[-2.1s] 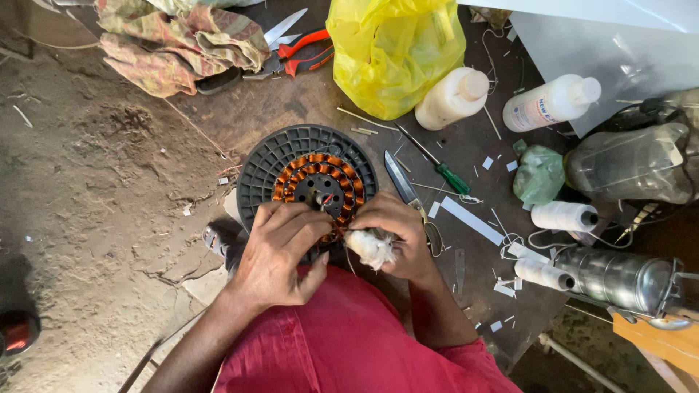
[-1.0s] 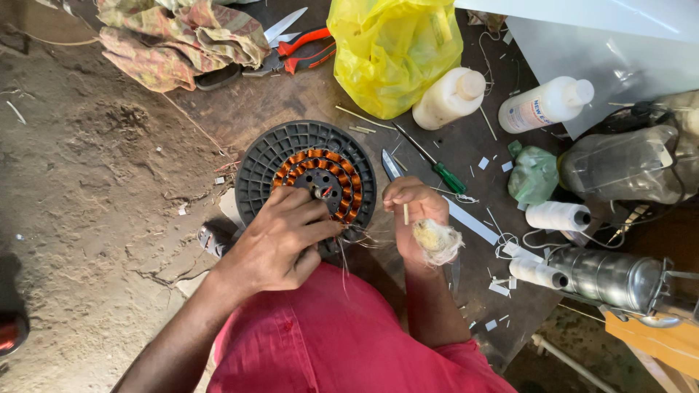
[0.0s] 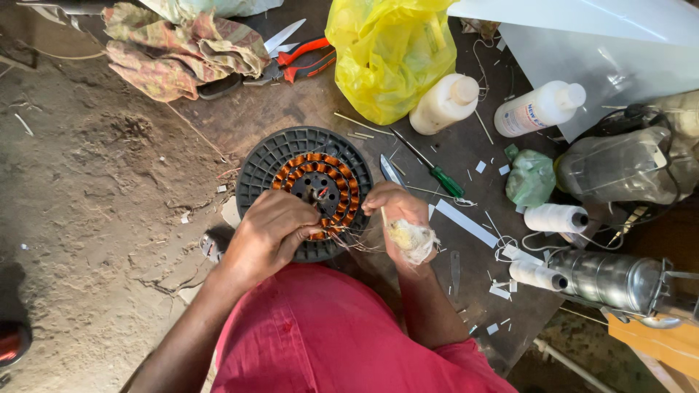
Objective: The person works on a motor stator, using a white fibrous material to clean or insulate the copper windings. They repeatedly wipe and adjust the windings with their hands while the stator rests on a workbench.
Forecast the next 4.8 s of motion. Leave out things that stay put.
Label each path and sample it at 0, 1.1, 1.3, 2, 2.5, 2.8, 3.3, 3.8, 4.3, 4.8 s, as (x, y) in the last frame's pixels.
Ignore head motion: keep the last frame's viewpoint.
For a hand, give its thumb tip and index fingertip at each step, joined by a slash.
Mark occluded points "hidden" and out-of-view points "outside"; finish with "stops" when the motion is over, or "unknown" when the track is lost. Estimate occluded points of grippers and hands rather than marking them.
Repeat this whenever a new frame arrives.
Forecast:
motor stator with copper windings and lead wires: (315, 194) (313, 197) (313, 196) (312, 196) (314, 196) (313, 198) (317, 196) (326, 188) stops
short cream insulation sleeve: (383, 216) hidden hidden (343, 207) (339, 207) hidden hidden hidden (327, 202) hidden
left hand: (319, 231)/(315, 219) (325, 218)/(322, 216) (327, 222)/(322, 211) (316, 221)/(326, 211) (320, 216)/(308, 205) (317, 212)/(306, 197) (339, 229)/(335, 216) (330, 226)/(340, 217) (322, 221)/(326, 210) (328, 225)/(343, 209)
right hand: (416, 232)/(371, 202) (335, 236)/(336, 205) (343, 250)/(336, 209) (367, 206)/(368, 186) (353, 212)/(361, 194) (343, 222)/(347, 197) (336, 222)/(349, 194) (341, 221)/(348, 180) (434, 247)/(390, 202) (445, 247)/(391, 220)

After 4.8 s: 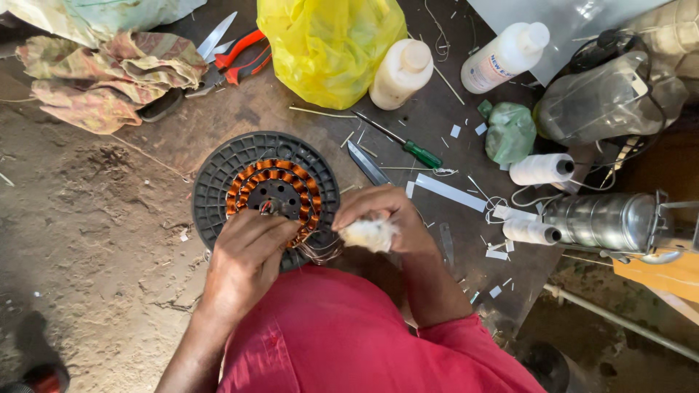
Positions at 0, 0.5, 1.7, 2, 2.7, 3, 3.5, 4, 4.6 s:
motor stator with copper windings and lead wires: (273, 203) (277, 205) (270, 207) (266, 207) (260, 213) stops
short cream insulation sleeve: (347, 139) hidden hidden hidden (302, 214) (302, 218) (300, 218) (299, 226) (295, 230)
left hand: (282, 240)/(292, 222) (284, 252)/(303, 231) (279, 227)/(276, 220) (280, 228)/(276, 219) (286, 234)/(283, 225) (287, 235)/(283, 227) (288, 236)/(285, 229) (293, 244)/(289, 232) (299, 242)/(286, 231)
right hand: (399, 246)/(346, 223) (359, 159)/(346, 144) (349, 211)/(330, 191) (350, 322)/(322, 314) (318, 217)/(324, 198) (318, 219)/(324, 203) (313, 224)/(324, 205) (305, 224)/(312, 187) (311, 241)/(310, 216)

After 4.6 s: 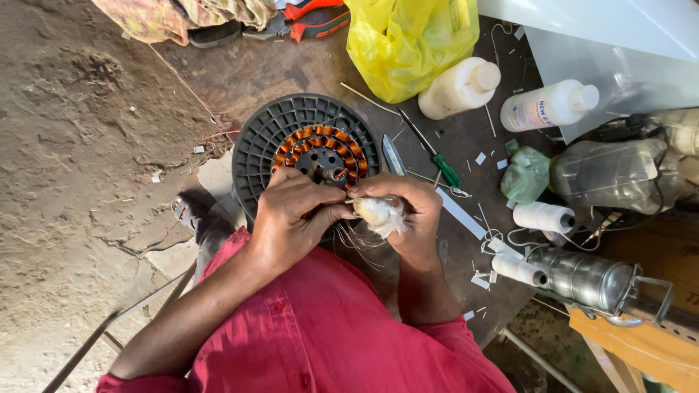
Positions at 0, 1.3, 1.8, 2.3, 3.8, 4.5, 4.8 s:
motor stator with copper windings and lead wires: (319, 171) (322, 171) (320, 171) (321, 172) (322, 172) (335, 166) (336, 164)
left hand: (350, 213)/(342, 199) (328, 213)/(344, 188) (327, 214)/(343, 191) (330, 209)/(336, 185) (347, 206)/(345, 197) (355, 197)/(356, 193) (327, 212)/(322, 201)
right hand: (370, 216)/(369, 191) (359, 194)/(375, 174) (365, 192)/(379, 169) (345, 190)/(360, 165) (467, 177)/(441, 161) (385, 208)/(379, 192) (384, 206)/(381, 193)

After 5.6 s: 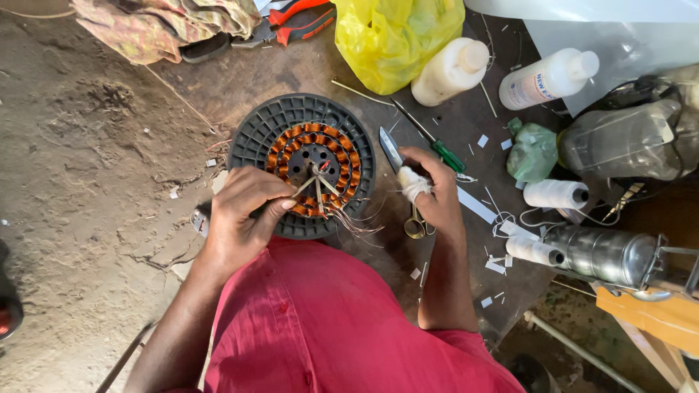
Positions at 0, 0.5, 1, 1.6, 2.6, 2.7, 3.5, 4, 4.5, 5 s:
short cream insulation sleeve: hidden hidden hidden hidden hidden hidden (350, 162) (363, 150) (350, 179) (344, 186)
left hand: (295, 202)/(292, 192) (289, 218)/(308, 202) (310, 208)/(304, 195) (335, 213)/(317, 190) (318, 201)/(319, 183) (318, 201)/(319, 178) (329, 208)/(321, 186) (327, 199)/(324, 189) stops
right hand: (409, 182)/(403, 153) (409, 179)/(402, 149) (411, 184)/(403, 153) (414, 174)/(417, 137) (326, 223)/(322, 185) (325, 221)/(321, 184) (364, 221)/(339, 181) (362, 183)/(351, 171) (372, 185)/(371, 171) (369, 188)/(364, 178)

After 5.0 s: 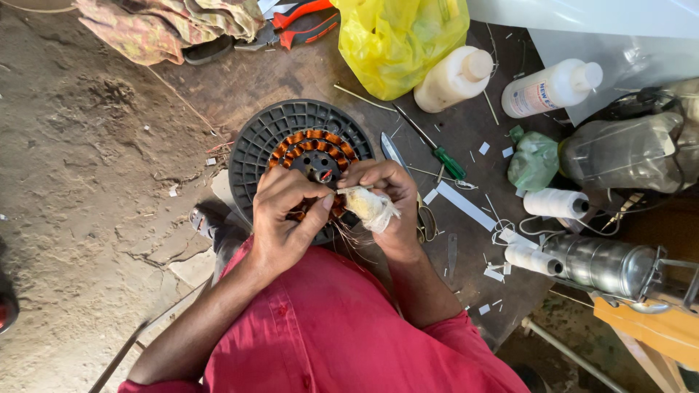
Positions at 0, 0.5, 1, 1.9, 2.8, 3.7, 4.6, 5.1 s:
motor stator with copper windings and lead wires: (313, 175) (313, 173) (314, 175) (314, 175) (314, 176) (316, 176) (315, 173) (317, 153)
short cream insulation sleeve: (329, 194) (329, 194) (329, 194) (329, 194) (329, 194) (329, 194) (329, 189) (325, 170)
short cream insulation sleeve: (345, 191) (344, 191) (345, 193) (343, 190) hidden (312, 195) hidden hidden
left hand: (329, 200)/(327, 195) (332, 205)/(332, 199) (341, 208)/(330, 193) (317, 207)/(321, 190) (315, 206)/(325, 189) (303, 219)/(299, 217) (335, 215)/(331, 200) (328, 209)/(340, 184)
right hand: (371, 194)/(365, 183) (357, 196)/(364, 177) (375, 190)/(360, 189) (362, 193)/(360, 189) (335, 209)/(343, 189) (375, 210)/(372, 179) (390, 253)/(349, 202) (344, 228)/(344, 189)

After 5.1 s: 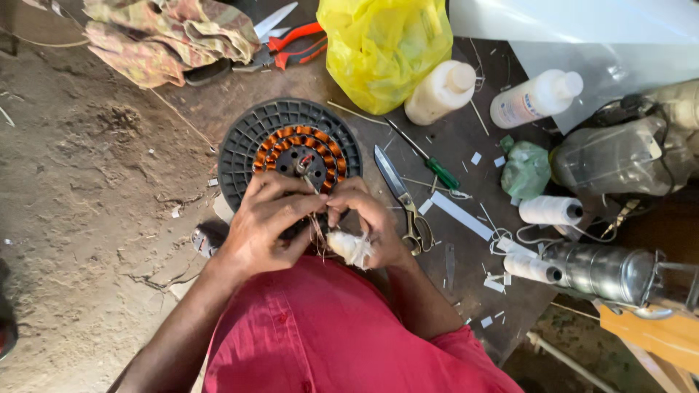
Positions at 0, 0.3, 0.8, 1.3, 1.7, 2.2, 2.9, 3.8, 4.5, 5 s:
motor stator with copper windings and lead wires: (299, 169) (297, 169) (300, 173) (297, 176) (297, 178) (291, 180) (288, 181) (294, 174) (289, 176) (285, 178)
left hand: (312, 223)/(321, 198) (319, 227)/(317, 208) (299, 226)/(301, 225) (292, 229)/(293, 220) (299, 207)/(296, 197) (307, 217)/(306, 199) (304, 237)/(314, 214) (308, 233)/(322, 203) (319, 212)/(325, 201) (319, 212)/(326, 198)
right hand: (329, 241)/(327, 203) (347, 244)/(348, 220) (368, 204)/(356, 183) (346, 222)/(331, 191) (330, 229)/(321, 200) (325, 232)/(321, 202) (339, 205)/(344, 186) (360, 187)/(369, 163) (359, 195)/(366, 165) (337, 233)/(343, 216)

